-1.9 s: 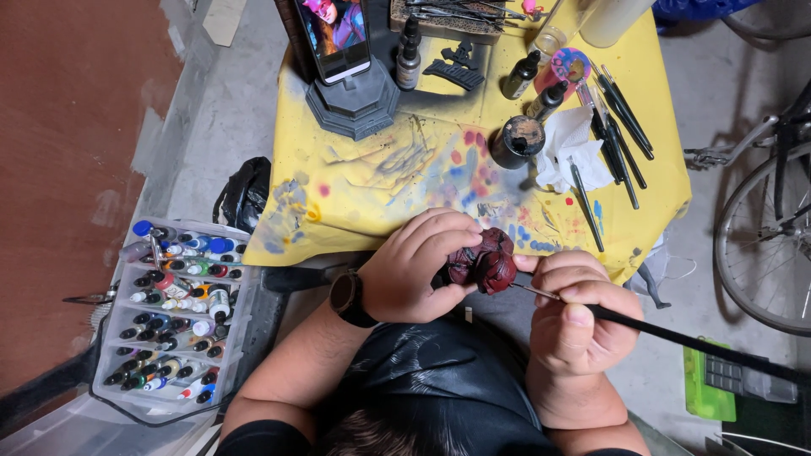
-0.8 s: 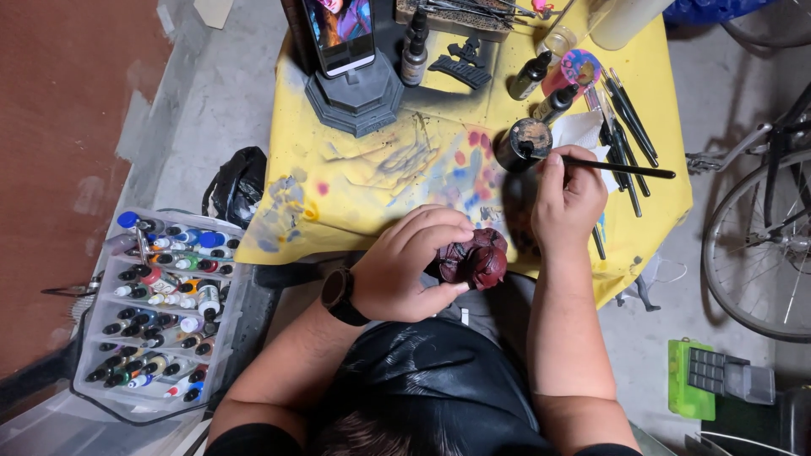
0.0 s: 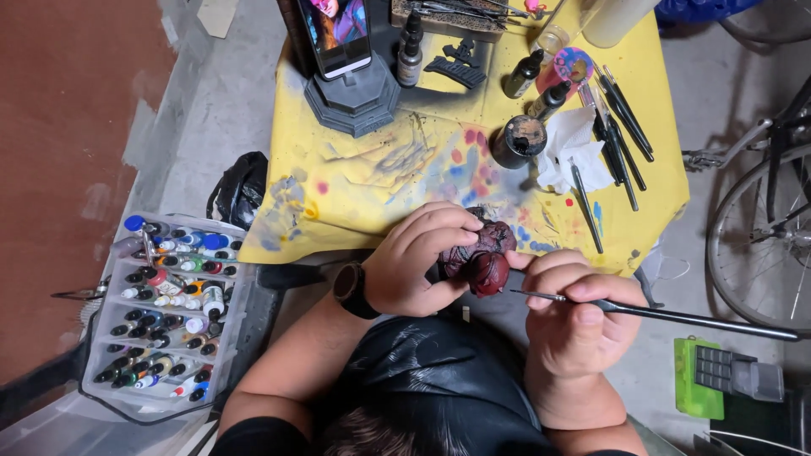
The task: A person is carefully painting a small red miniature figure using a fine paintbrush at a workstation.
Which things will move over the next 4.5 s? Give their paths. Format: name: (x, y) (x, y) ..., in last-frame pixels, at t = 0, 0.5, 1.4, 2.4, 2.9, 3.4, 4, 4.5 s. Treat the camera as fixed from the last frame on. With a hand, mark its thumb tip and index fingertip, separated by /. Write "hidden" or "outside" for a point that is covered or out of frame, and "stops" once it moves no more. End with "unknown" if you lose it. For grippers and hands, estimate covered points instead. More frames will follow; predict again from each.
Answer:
right hand: (586, 309)/(578, 294) (581, 302)/(574, 289) (572, 296)/(562, 289) stops

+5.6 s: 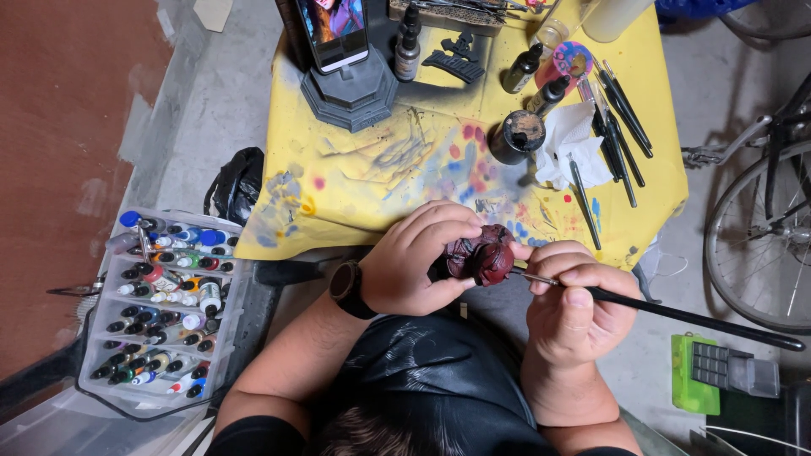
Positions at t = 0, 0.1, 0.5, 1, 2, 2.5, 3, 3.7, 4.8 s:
long black fine-tipped paintbrush: (659, 309) (659, 309) (660, 306) (661, 305) (660, 300) (658, 321) (644, 342) (630, 342) (633, 343)
right hand: (576, 287)/(567, 282) (576, 287)/(565, 282) (579, 288)/(568, 283) (578, 285)/(568, 280) (582, 283)/(571, 278) (584, 288)/(578, 279) (565, 288)/(562, 279) (555, 286)/(556, 276) (557, 287)/(558, 277)

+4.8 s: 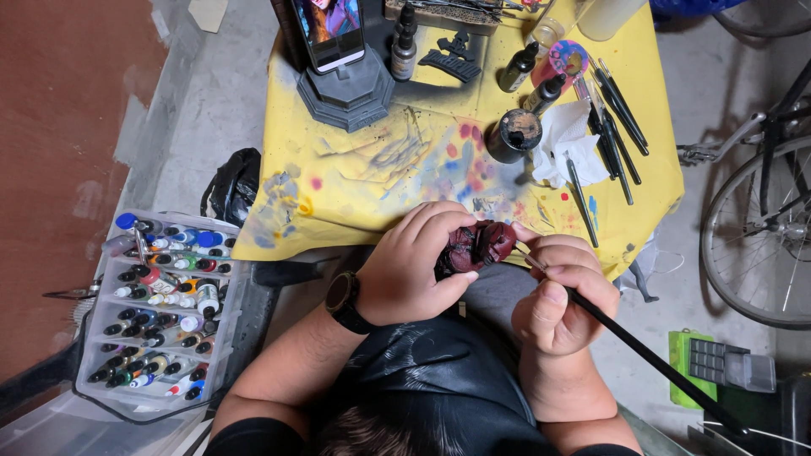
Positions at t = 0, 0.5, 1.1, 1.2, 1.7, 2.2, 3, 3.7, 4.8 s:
dark red miniature bust figure: (474, 247) (474, 247) (474, 247) (466, 242) (463, 214) (454, 200) (463, 218) (480, 229) (482, 229)
long black fine-tipped paintbrush: (630, 339) (628, 339) (647, 336) (668, 328) (636, 281) (579, 259) (580, 276) (514, 355) (570, 374)
left hand: (468, 265)/(474, 218) (467, 264)/(473, 217) (467, 264)/(472, 215) (471, 262)/(468, 210) (479, 243)/(443, 187) (476, 225)/(436, 181) (477, 237)/(447, 179) (472, 266)/(464, 197) (489, 257)/(462, 200)
right hand: (554, 284)/(556, 275) (553, 287)/(554, 277) (568, 287)/(564, 276) (602, 293)/(591, 277) (577, 247)/(579, 242) (538, 230)/(537, 224) (545, 233)/(546, 224) (500, 349)/(494, 328) (561, 368)/(564, 348)

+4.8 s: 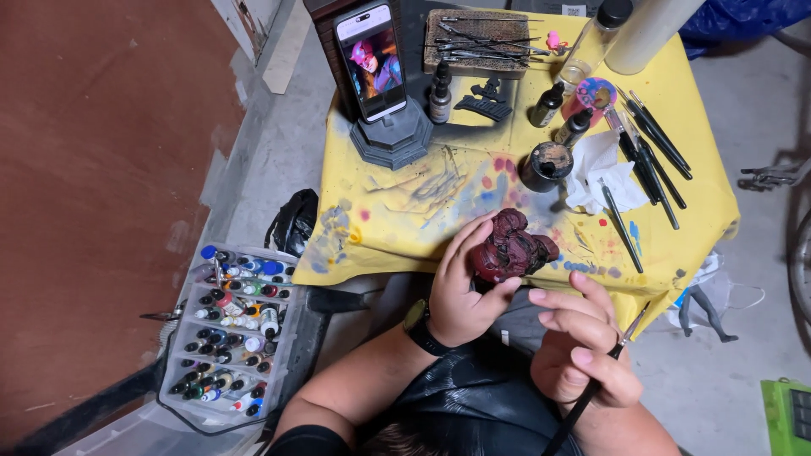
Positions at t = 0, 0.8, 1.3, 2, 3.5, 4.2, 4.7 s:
dark red miniature bust figure: (509, 251) (459, 225) (431, 203) (439, 200) (459, 208) (457, 210) (470, 225)
long black fine-tipped paintbrush: (596, 384) (651, 331) (608, 256) (509, 212) (637, 182) (610, 180) (639, 256)
left hand: (518, 276)/(490, 225) (460, 251)/(438, 199) (426, 218)/(434, 177) (426, 205)/(438, 163) (481, 234)/(461, 168) (470, 237)/(461, 171) (477, 271)/(477, 186)
right hand: (587, 377)/(588, 358) (630, 305)/(610, 270) (571, 235)/(576, 230) (471, 205)/(495, 192) (593, 174)/(590, 176) (579, 169)/(580, 173) (588, 243)/(598, 234)

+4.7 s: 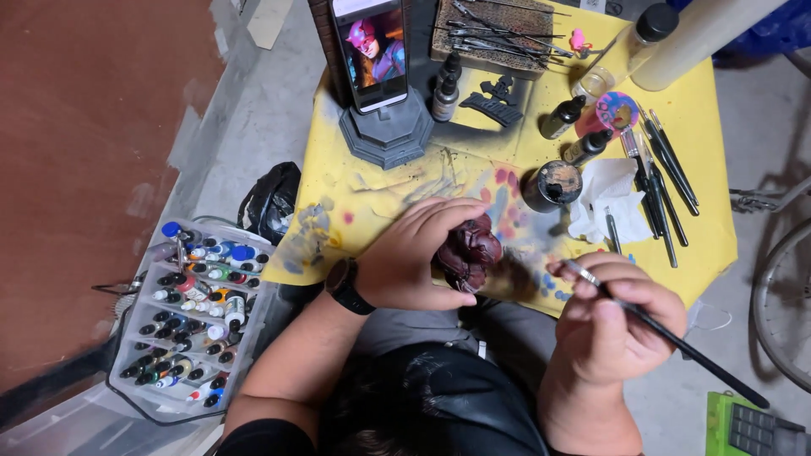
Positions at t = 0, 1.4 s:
dark red miniature bust figure: (468, 253) (471, 318)
long black fine-tipped paintbrush: (659, 329) (641, 454)
left hand: (470, 304)/(481, 211) (457, 368)/(495, 282)
right hand: (602, 303)/(614, 293) (575, 403)/(575, 382)

